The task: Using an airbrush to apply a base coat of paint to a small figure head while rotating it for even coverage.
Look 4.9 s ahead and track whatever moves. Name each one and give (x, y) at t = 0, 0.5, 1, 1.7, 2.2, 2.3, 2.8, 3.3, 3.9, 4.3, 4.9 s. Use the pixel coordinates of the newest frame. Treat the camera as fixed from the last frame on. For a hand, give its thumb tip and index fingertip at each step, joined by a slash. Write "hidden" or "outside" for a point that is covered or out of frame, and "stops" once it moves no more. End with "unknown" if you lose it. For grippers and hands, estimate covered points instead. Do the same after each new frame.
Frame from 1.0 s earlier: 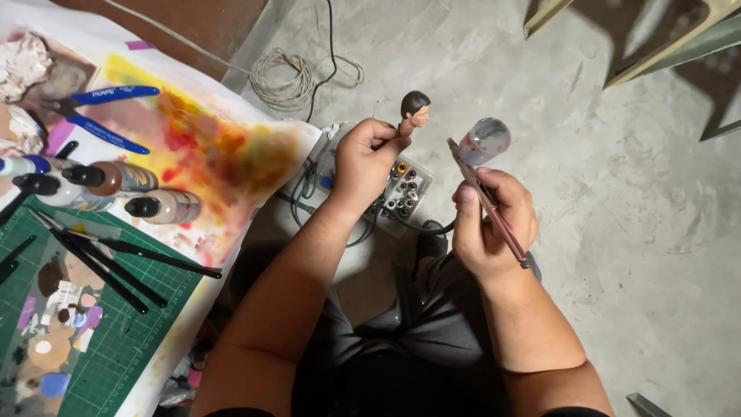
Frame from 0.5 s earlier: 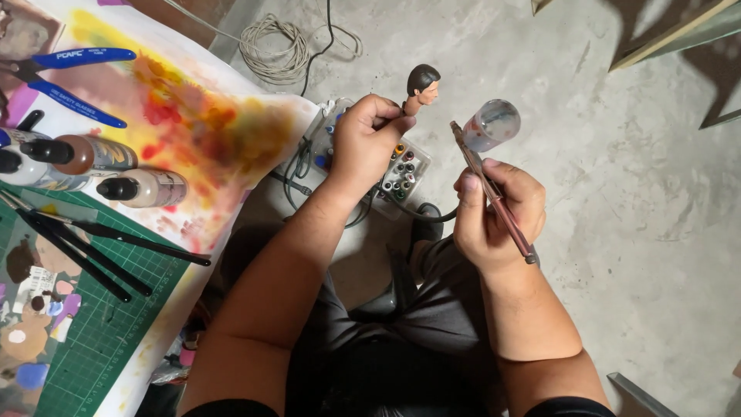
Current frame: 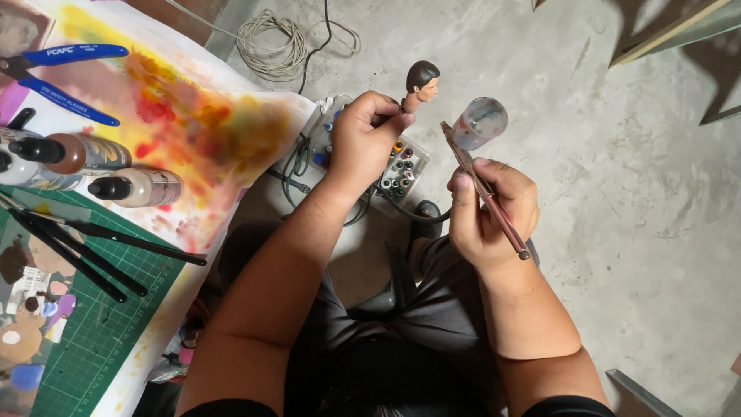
small dark-haired figure head on a stick: (423, 82) (423, 82) (410, 82) (409, 93) (407, 91) (406, 90) (409, 92) (395, 73) (382, 65) (379, 62) (376, 59)
red-handled airbrush with paint cup: (477, 181) (501, 168) (503, 181) (497, 190) (485, 192) (477, 197) (486, 191) (491, 177) (522, 139) (515, 143) (508, 144)
left hand: (410, 117)/(398, 113) (408, 117)/(399, 113) (390, 96)/(384, 99) (392, 98)/(385, 104) (389, 95)/(384, 100) (387, 96)/(385, 101) (394, 98)/(389, 103) (399, 99)/(395, 96) (395, 107)/(388, 110) (389, 101)/(382, 102) (386, 95)/(375, 98)
right hand: (469, 173)/(482, 168) (489, 164)/(502, 156) (494, 181)/(511, 165) (484, 188)/(507, 182) (473, 193)/(497, 184) (467, 195)/(487, 187) (474, 190)/(498, 182) (475, 171)/(474, 162) (512, 134)/(516, 120) (506, 139)/(520, 126) (500, 138)/(513, 125)

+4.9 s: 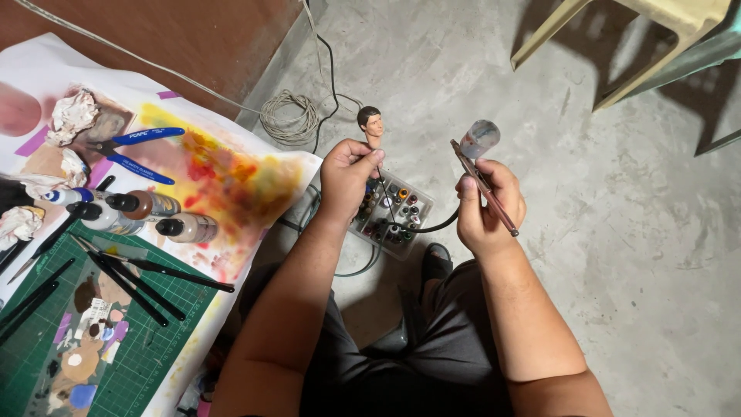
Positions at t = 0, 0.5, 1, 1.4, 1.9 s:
red-handled airbrush with paint cup: (478, 180) (435, 197) stops
right hand: (472, 176)/(480, 165) (429, 194)/(434, 182) (423, 199)/(430, 192) (429, 194)/(435, 182) (427, 196)/(432, 186)

